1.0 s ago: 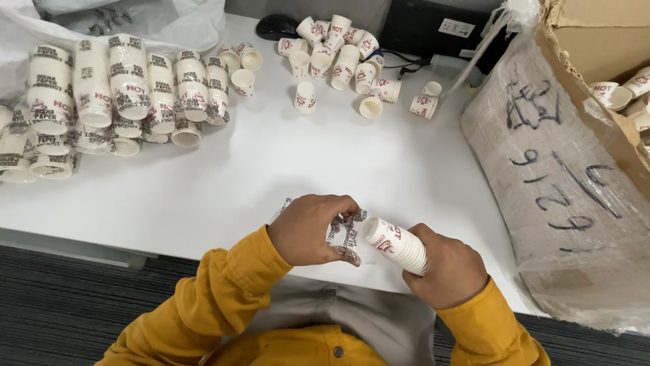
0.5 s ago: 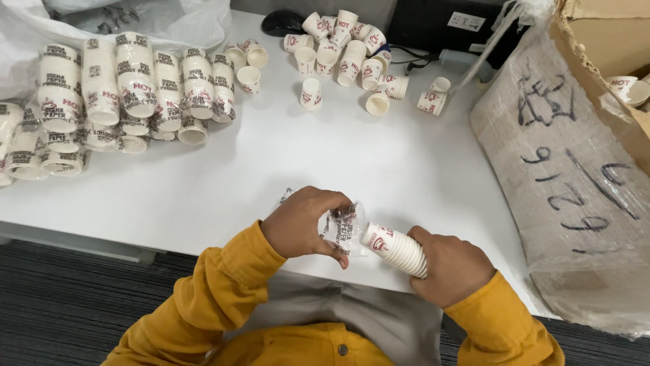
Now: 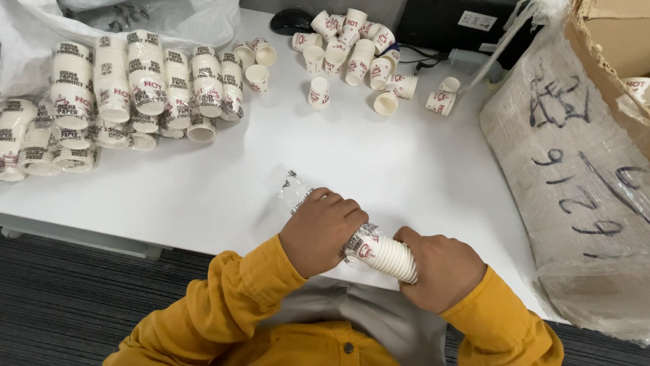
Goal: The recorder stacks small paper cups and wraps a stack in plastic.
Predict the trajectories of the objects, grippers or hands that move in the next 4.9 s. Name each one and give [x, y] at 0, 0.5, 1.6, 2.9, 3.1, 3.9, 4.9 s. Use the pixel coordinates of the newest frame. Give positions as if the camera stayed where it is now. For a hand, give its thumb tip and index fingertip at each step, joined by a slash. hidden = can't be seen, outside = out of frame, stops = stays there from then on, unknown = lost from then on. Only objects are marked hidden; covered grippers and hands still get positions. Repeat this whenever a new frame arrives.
stack of white paper cups: [387, 255] [383, 262] [380, 247] [346, 258] [343, 252] [353, 250] [332, 247]
clear printed plastic sleeve: [303, 201] [290, 215] [333, 156] [312, 203] [324, 199] [341, 216] [337, 255]
left hand: [350, 244]/[363, 224] [360, 254]/[381, 210] [333, 223]/[320, 185] [344, 230]/[345, 212] [364, 256]/[362, 233] [362, 271]/[380, 236] [359, 275]/[346, 244]
right hand: [403, 280]/[395, 245] [376, 272]/[388, 203] [404, 241]/[385, 237] [384, 267]/[386, 222] [409, 267]/[382, 224] [363, 272]/[382, 245] [371, 256]/[370, 259]

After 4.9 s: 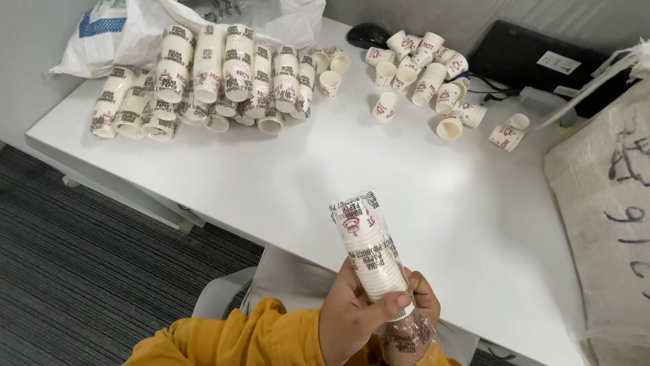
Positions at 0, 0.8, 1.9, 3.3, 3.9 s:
stack of white paper cups: [372, 260] [357, 226] [415, 276] [327, 259] [322, 174]
clear printed plastic sleeve: [376, 269] [364, 249] [415, 276] [327, 259] [322, 174]
left hand: [402, 294]/[392, 260] [370, 240]/[380, 230] [399, 310]/[400, 242] [300, 247]/[297, 211] [302, 194]/[298, 146]
right hand: [406, 279]/[404, 281] [414, 321]/[421, 309] [410, 299]/[417, 271] [365, 289]/[360, 278] [348, 200]/[349, 168]

